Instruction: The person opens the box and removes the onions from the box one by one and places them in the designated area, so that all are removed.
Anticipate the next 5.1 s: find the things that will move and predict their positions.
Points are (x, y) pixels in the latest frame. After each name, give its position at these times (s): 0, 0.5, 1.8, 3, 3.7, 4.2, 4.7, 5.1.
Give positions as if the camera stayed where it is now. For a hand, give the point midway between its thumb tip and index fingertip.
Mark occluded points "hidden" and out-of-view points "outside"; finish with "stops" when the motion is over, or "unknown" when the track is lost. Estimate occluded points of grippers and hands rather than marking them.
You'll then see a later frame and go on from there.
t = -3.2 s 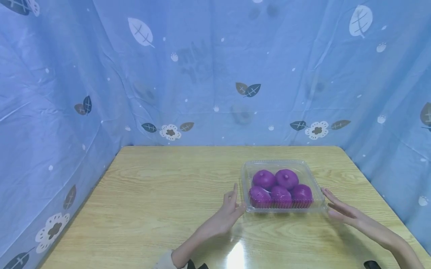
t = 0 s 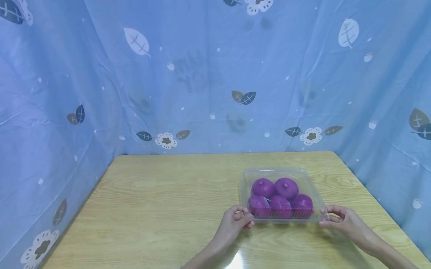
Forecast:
clear plastic clamshell box: (282, 198) (282, 199) (286, 198) (294, 201) stops
left hand: (252, 216) (252, 217) (252, 184) (255, 157) (253, 170) (256, 171) (254, 174) (271, 195)
right hand: (323, 221) (325, 221) (324, 224) (345, 243) stops

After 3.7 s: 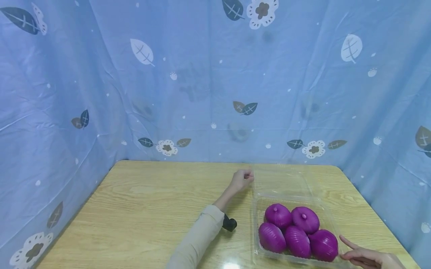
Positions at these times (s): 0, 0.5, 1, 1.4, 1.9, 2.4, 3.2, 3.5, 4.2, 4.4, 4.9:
purple onion: (277, 215) (277, 215) (277, 215) (277, 215) (279, 215) (282, 215) (281, 215) (280, 211) (286, 205) (284, 204) (272, 208)
left hand: (252, 180) (256, 182) (253, 185) (269, 208) (285, 218) (288, 221) (288, 223) (289, 216) (288, 202) (289, 202) (283, 210)

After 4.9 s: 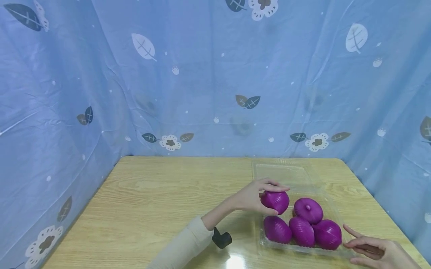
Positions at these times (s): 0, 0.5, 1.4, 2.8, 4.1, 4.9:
purple onion: (275, 201) (266, 209) (235, 193) (235, 171) stops
left hand: (286, 202) (277, 212) (241, 197) (240, 172) (243, 174) (278, 198)

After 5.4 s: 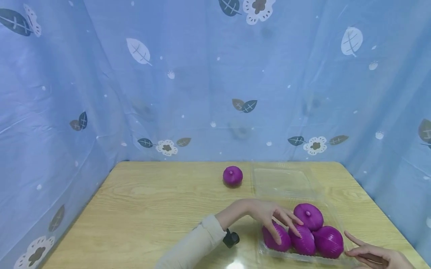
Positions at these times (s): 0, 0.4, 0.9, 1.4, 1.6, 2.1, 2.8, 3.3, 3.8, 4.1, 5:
purple onion: (277, 237) (277, 236) (278, 237) (280, 235) (280, 228) (281, 213) (277, 206) (273, 212) (259, 223) (242, 233) (231, 213)
left hand: (293, 241) (293, 240) (288, 239) (285, 239) (286, 237) (290, 219) (288, 212) (289, 213) (269, 230) (253, 241) (238, 218)

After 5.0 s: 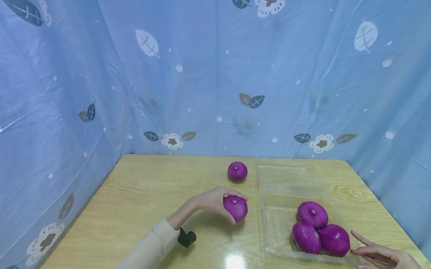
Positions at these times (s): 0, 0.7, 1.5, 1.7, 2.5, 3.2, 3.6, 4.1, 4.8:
purple onion: (235, 208) (237, 199) (236, 199) (237, 199) (238, 201) (239, 201) (239, 201) (240, 204) (244, 206)
left hand: (243, 213) (243, 203) stops

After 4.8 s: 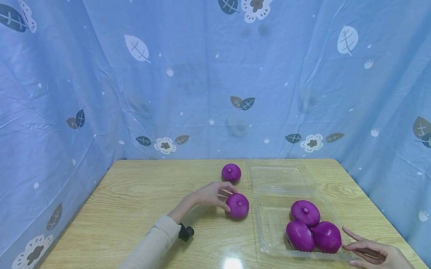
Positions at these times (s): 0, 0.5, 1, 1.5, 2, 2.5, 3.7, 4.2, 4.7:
left hand: (235, 203) (230, 207) (234, 207) (236, 205) (243, 192) (262, 194) (303, 205) (314, 208) (306, 209)

